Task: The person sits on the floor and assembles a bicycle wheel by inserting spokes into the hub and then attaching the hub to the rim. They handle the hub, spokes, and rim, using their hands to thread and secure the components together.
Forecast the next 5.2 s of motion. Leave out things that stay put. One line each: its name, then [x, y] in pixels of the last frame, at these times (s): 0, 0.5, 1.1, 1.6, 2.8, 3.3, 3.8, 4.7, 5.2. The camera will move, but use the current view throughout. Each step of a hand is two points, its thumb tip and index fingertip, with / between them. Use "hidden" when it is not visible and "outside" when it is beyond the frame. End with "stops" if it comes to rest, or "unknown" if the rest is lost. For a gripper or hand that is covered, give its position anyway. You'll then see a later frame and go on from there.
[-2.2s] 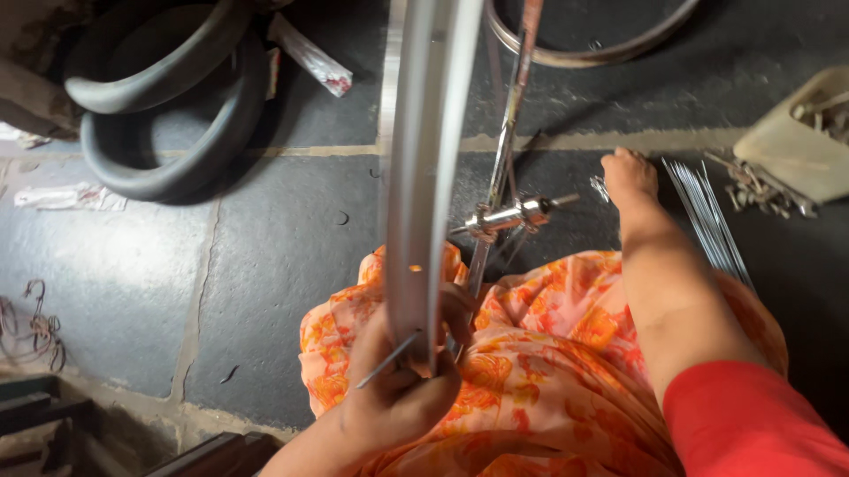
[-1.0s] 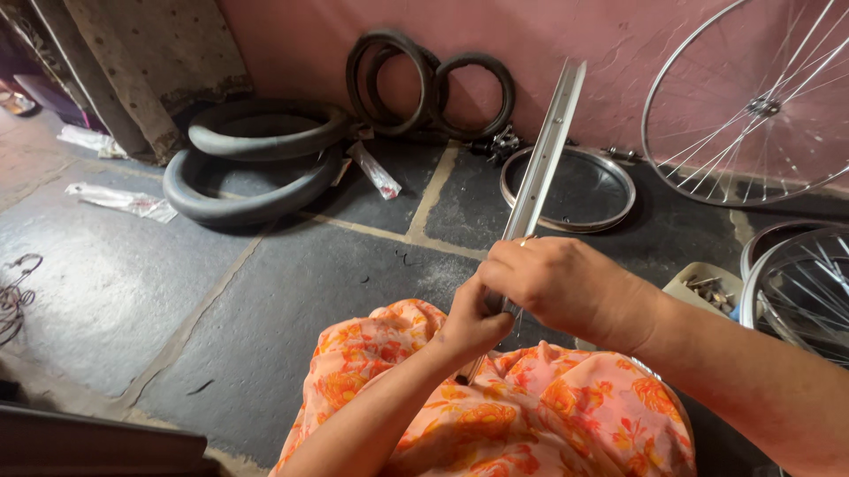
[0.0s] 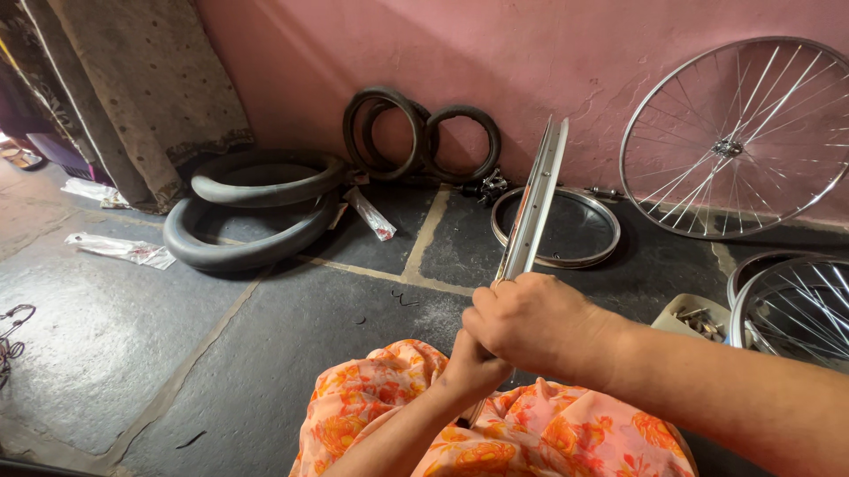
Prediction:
silver bicycle rim: [525, 236] [527, 240] [531, 239] [523, 246] [497, 267] [502, 231] [496, 222] [505, 225] [492, 235]
chrome wheel hub with spokes: hidden hidden hidden hidden [523, 319] [512, 265] [508, 260] [517, 254] [505, 261]
thin steel spoke: hidden hidden hidden hidden [519, 304] [504, 325] [503, 317] [510, 308] [512, 302]
left hand: [512, 352]/[513, 344] [518, 351]/[514, 337] [513, 358]/[513, 344] [520, 363]/[510, 345] [494, 360]/[500, 322] [492, 305]/[476, 261] [496, 303]/[486, 294] [516, 276]/[505, 260] [504, 301]/[493, 281]
right hand: [494, 331]/[497, 325] [500, 335]/[500, 329] [493, 343]/[502, 332] [489, 356]/[495, 343] [520, 335]/[526, 342] [501, 312]/[501, 319] [493, 326]/[489, 323] [511, 332]/[505, 335] [529, 337]/[519, 337]

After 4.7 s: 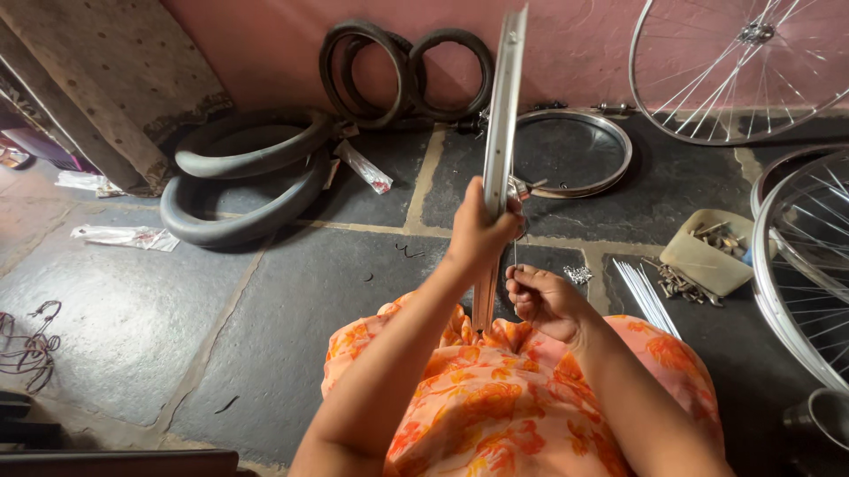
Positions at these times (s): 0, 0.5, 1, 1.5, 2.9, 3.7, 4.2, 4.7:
silver bicycle rim: [499, 159] [486, 172] [498, 167] [500, 204] [497, 187] [510, 198] [485, 213] [475, 203]
chrome wheel hub with spokes: [515, 189] [502, 199] [480, 209] [482, 213] [508, 211] [488, 218] [505, 207] [500, 191]
left hand: [516, 213]/[502, 197] [505, 241]/[492, 222] [510, 277]/[500, 253] [502, 299]/[496, 262] [511, 291]/[502, 265] [514, 293]/[508, 253] [500, 292]/[502, 260] [492, 300]/[493, 261]
right hand: [517, 270]/[511, 275] [536, 274]/[525, 275] [539, 254]/[526, 257] [529, 245]/[519, 254] [515, 240]/[507, 248] [509, 258]/[495, 258] [598, 261]/[598, 261] [561, 274]/[561, 274]

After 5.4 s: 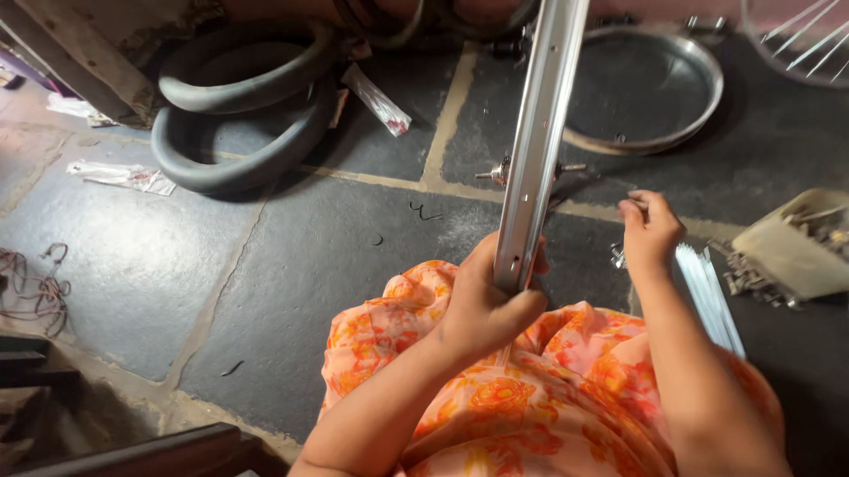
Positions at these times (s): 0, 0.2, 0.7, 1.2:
chrome wheel hub with spokes: [517, 172] [516, 180] [509, 191] [509, 191]
small metal spoke nipple: [633, 200] [589, 228] hidden hidden
left hand: [538, 290]/[540, 245] [541, 279]/[542, 245] [547, 265]/[545, 237] [555, 269]/[550, 241]
right hand: [626, 197]/[630, 189] [599, 234]/[609, 227] [532, 295]/[510, 277] [526, 299]/[512, 293]

